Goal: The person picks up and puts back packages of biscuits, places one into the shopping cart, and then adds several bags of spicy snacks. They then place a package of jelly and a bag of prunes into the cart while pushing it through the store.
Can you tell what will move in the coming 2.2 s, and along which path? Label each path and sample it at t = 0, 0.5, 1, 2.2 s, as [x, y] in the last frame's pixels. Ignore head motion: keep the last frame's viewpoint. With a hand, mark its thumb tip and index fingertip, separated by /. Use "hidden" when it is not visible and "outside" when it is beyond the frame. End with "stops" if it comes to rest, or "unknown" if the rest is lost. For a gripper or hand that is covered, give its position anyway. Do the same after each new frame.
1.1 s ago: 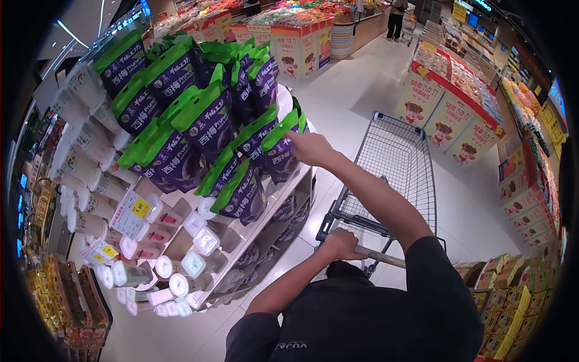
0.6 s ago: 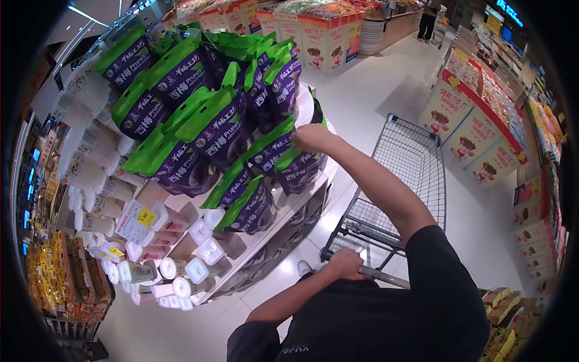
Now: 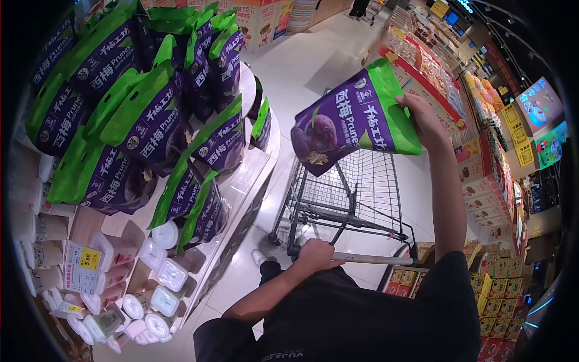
purple and green prune bag: [353, 118] [365, 178] [356, 199] [380, 199]
metal shopping cart: [351, 192] [348, 173] [354, 174] [356, 176]
purple and green prune bag: [204, 215] [204, 215] [204, 215] [223, 210]
left hand: [344, 264]/[323, 257] [344, 265]/[320, 259] [346, 262]/[324, 254] [217, 214]/[222, 203]
right hand: [399, 99]/[393, 105] [376, 172]/[373, 173] [361, 191]/[359, 192] [382, 171]/[382, 172]

